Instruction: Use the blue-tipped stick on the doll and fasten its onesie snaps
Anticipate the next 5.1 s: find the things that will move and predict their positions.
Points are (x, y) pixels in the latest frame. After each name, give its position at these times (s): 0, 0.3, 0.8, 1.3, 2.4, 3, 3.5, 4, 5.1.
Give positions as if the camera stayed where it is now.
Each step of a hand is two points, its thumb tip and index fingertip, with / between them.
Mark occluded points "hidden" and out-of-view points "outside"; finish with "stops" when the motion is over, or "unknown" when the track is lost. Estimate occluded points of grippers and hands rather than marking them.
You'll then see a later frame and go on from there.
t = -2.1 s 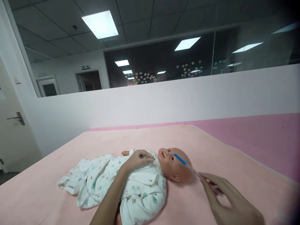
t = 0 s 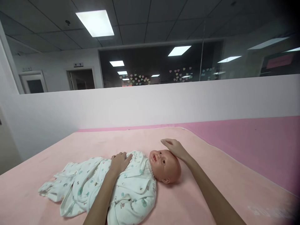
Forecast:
blue-tipped thermometer stick: hidden hidden hidden hidden hidden hidden hidden (146, 157) (179, 191)
left hand: (131, 155)/(128, 160) (131, 155)/(128, 160) (131, 155)/(128, 161) (131, 156)/(128, 160) (131, 155)/(128, 159) (144, 170)/(145, 164) (134, 151)/(135, 149) (134, 153)/(136, 160) (142, 170)/(143, 165)
right hand: (161, 142)/(159, 143) (164, 147)/(158, 152) (164, 148)/(161, 154) (164, 148)/(161, 154) (165, 148)/(162, 155) (165, 147)/(162, 149) (135, 160)/(134, 164) (155, 151)/(156, 158) unknown

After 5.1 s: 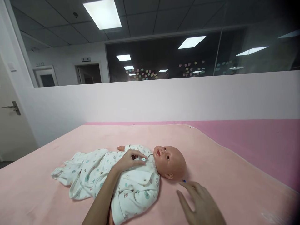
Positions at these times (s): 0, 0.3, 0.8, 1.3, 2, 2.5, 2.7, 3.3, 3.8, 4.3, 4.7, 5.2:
blue-tipped thermometer stick: (183, 188) (195, 201) stops
left hand: (146, 163)/(147, 159) (144, 159)/(146, 157) (143, 166)/(147, 159) (143, 161)/(148, 160) (143, 162)/(144, 157) (142, 160)/(144, 161) (142, 160)/(143, 162) (141, 159)/(142, 159) (143, 166)/(145, 164) stops

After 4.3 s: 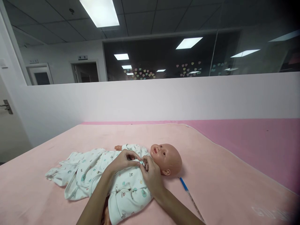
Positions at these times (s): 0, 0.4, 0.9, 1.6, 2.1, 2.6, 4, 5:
left hand: (141, 165)/(142, 161) (141, 164)/(141, 161) (142, 164)/(141, 163) (142, 164)/(142, 162) (142, 166)/(143, 163) (141, 166)/(142, 162) (138, 162)/(139, 156) (124, 168)/(127, 162)
right hand: (143, 163)/(141, 161) (142, 163)/(141, 163) (142, 163)/(142, 164) (142, 163)/(143, 163) (142, 164)/(143, 166) (140, 164)/(143, 167) (143, 161)/(141, 159) (131, 161)/(130, 162)

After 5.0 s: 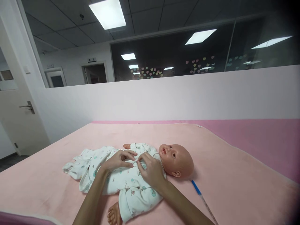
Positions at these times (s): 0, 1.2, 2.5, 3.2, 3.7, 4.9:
left hand: (133, 167)/(136, 162) (136, 165)/(137, 163) (134, 168)/(137, 161) (123, 171)/(126, 164) (122, 173)/(126, 163) (121, 165)/(122, 165)
right hand: (140, 160)/(139, 162) (140, 160)/(140, 163) (144, 157)/(142, 159) (127, 162)/(127, 166) (127, 162)/(129, 164) (126, 161)/(129, 164)

